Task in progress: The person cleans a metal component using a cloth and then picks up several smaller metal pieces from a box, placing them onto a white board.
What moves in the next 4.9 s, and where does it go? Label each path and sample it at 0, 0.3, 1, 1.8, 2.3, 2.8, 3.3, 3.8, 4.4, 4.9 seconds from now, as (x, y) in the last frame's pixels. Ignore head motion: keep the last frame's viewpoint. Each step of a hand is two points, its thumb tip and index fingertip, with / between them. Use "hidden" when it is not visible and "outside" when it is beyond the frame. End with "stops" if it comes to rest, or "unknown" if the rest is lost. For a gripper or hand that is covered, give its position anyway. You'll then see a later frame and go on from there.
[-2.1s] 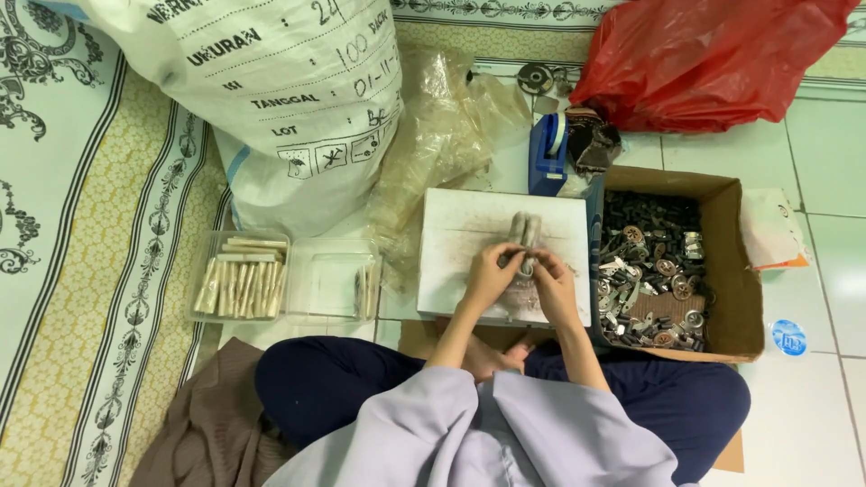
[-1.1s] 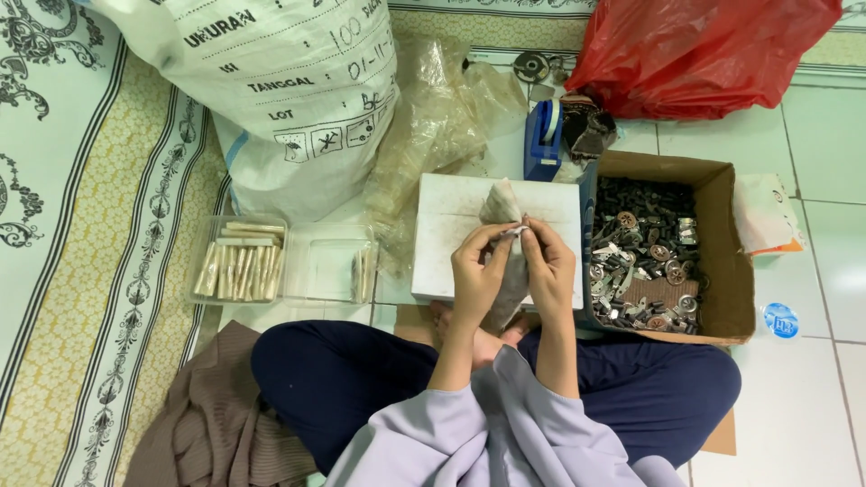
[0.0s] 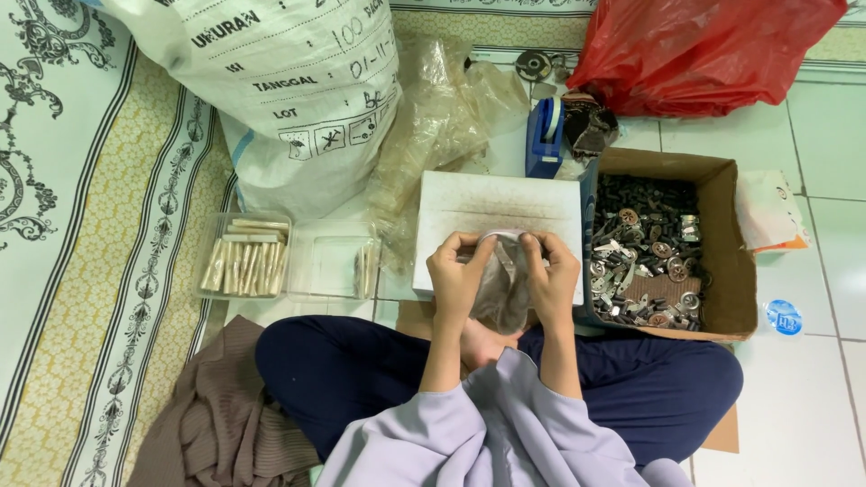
stained grey-lilac cloth: (502, 275) (500, 273) (491, 264) (523, 240) (512, 242) (518, 247) (522, 246) (521, 252) (528, 265) (515, 262)
left hand: (496, 237)/(488, 247) (485, 232)/(477, 236) (455, 234)/(468, 240) (475, 256)/(477, 241) (463, 257)/(456, 259) (462, 256)/(462, 243) (453, 259)/(458, 237) (450, 256)/(439, 256) (395, 238)/(392, 238) (410, 236)/(404, 262)
right hand: (527, 235)/(521, 242) (517, 238)/(514, 239) (515, 261)/(513, 249) (566, 255)/(572, 240) (569, 252)/(563, 236) (580, 254)/(577, 248) (580, 253)/(581, 242) (583, 251)/(584, 267) (630, 272)/(643, 223) (617, 259)/(620, 256)

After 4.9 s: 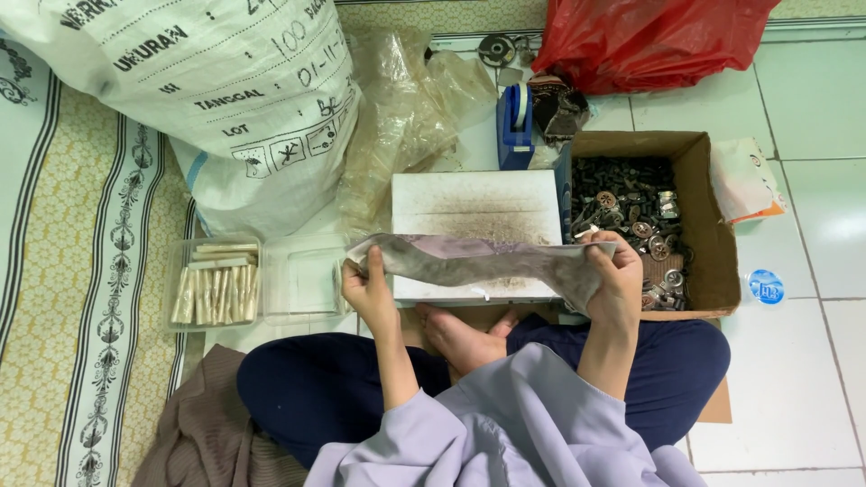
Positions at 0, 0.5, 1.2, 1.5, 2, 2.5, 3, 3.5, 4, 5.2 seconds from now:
stained grey-lilac cloth: (487, 261) (500, 250) (500, 277) (500, 278) (485, 269) (490, 269) (481, 263) (471, 260) (469, 262) (478, 273)
left hand: (377, 245)/(374, 272) (445, 251)/(442, 243) (502, 255)/(502, 252) (495, 253)/(494, 253) (469, 248)/(469, 244) (472, 255)/(487, 270) (485, 253)/(488, 255) (466, 239)/(475, 252) (450, 238)/(461, 241) (467, 243)/(478, 246)
right hand: (589, 248)/(592, 243) (559, 236)/(554, 249) (507, 248)/(515, 250) (515, 243)/(509, 262) (592, 239)/(550, 233) (573, 249)/(508, 249) (544, 262)/(484, 254) (514, 270)/(471, 256) (569, 258)/(509, 245) (562, 267)/(504, 236)

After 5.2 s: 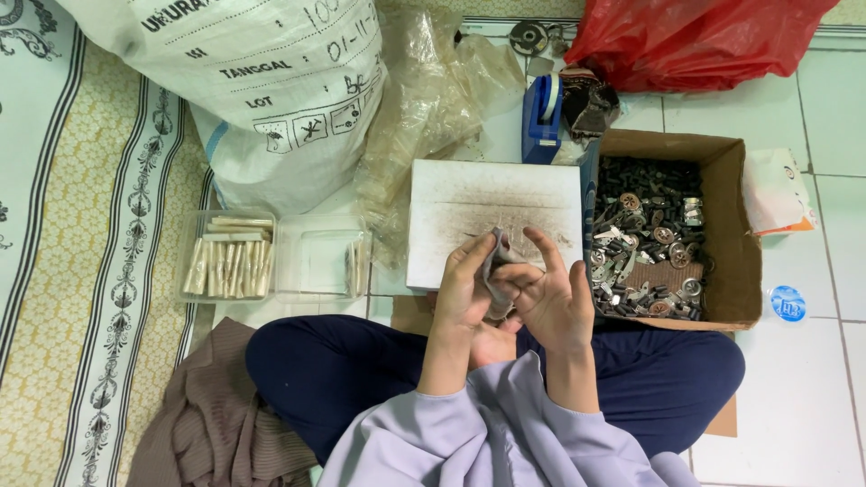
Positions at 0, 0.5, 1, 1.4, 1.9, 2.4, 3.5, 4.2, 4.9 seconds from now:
stained grey-lilac cloth: (498, 268) (503, 267) (500, 267) (504, 276) (495, 267) (517, 275) (519, 271) (563, 254) (520, 257)
left hand: (490, 236)/(501, 240) (507, 252)/(517, 236) (513, 253)/(523, 255) (493, 242)/(508, 265) (462, 233)/(491, 225) (521, 251)/(535, 232) (503, 242)/(516, 230) (413, 246)/(480, 210) (462, 259)/(524, 243)
right hand: (589, 268)/(529, 231) (618, 259)/(561, 215) (597, 259)/(547, 215) (585, 268)/(541, 217) (635, 257)/(576, 212) (523, 247)/(532, 218) (563, 246)/(530, 213) (625, 237)/(614, 229) (534, 252)/(541, 217)

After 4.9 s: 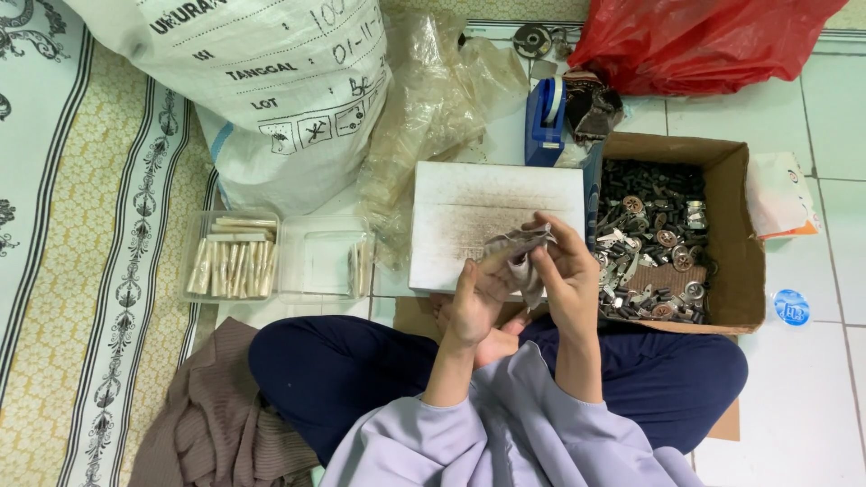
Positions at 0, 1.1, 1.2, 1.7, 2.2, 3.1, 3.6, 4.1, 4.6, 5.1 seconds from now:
stained grey-lilac cloth: (521, 257) (549, 264) (555, 260) (515, 263) (508, 269) (546, 249) (555, 262) (517, 263) (522, 264) (557, 275)
left hand: (463, 259)/(525, 244) (436, 283)/(520, 245) (431, 281)/(515, 237) (524, 270)/(524, 256) (501, 273)/(501, 234) (427, 279)/(468, 225) (452, 270)/(490, 232) (503, 272)/(502, 239) (542, 294)/(518, 242) (572, 331)/(539, 254)
right hand: (535, 252)/(542, 217) (613, 213)/(582, 218) (625, 223)/(594, 205) (529, 252)/(539, 208) (532, 255)/(516, 253) (602, 228)/(583, 208) (604, 250)/(575, 232) (566, 275)/(530, 256) (535, 264)/(529, 247) (570, 247)/(561, 248)

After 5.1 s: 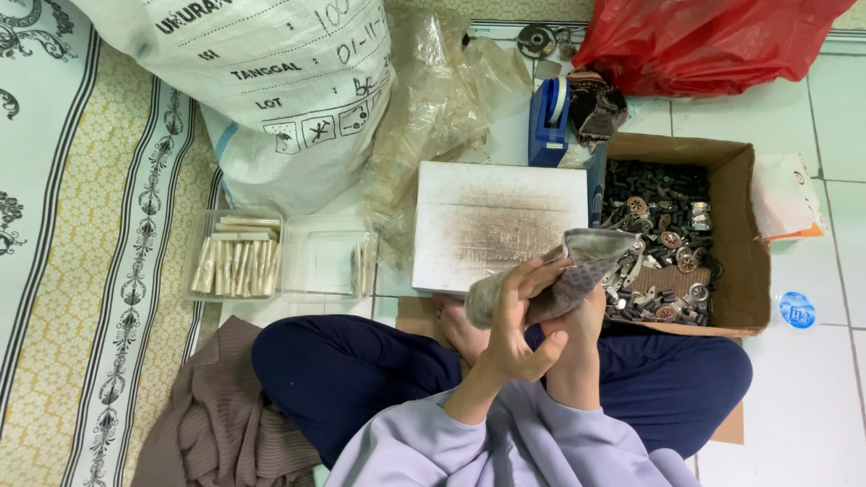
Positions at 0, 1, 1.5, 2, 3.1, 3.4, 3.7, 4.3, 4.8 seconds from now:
stained grey-lilac cloth: (558, 277) (516, 288) (520, 287) (527, 280) (492, 288) (556, 290) (503, 299) (497, 288) (499, 286)
left hand: (572, 334)/(540, 257) (507, 262)/(514, 217) (532, 281)/(533, 247) (526, 281)/(536, 233) (454, 303)/(536, 251) (516, 305)/(554, 270) (529, 304)/(532, 274) (496, 286)/(501, 259) (481, 284)/(492, 270)
right hand: (571, 250)/(562, 251) (537, 269)/(512, 270) (542, 263)/(525, 262) (555, 249)/(539, 250) (550, 250)/(530, 268) (528, 263)/(519, 268) (507, 288)/(501, 273) (509, 286)/(509, 270) (506, 276)/(500, 272)

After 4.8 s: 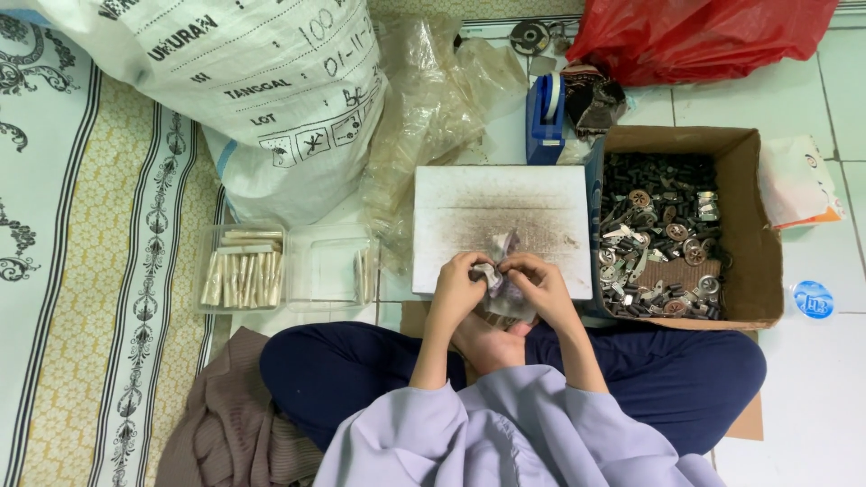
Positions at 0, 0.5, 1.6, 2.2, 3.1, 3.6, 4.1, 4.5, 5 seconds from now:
stained grey-lilac cloth: (503, 281) (523, 118) (506, 152) stops
left hand: (484, 279)/(495, 265) (510, 171)/(502, 120) (599, 292)/(606, 275) (596, 289)/(590, 281) (609, 264)/(608, 249) (613, 259)/(606, 257) (603, 268)/(603, 262) (598, 264)/(602, 254) (598, 280)/(601, 284)
right hand: (509, 270)/(502, 267) (514, 150)/(507, 126) (609, 289)/(629, 262) (609, 302)/(636, 257) (645, 267)/(664, 255) (608, 277)/(618, 267) (602, 281)/(610, 266) (606, 277)/(619, 267) (602, 274)/(606, 268)

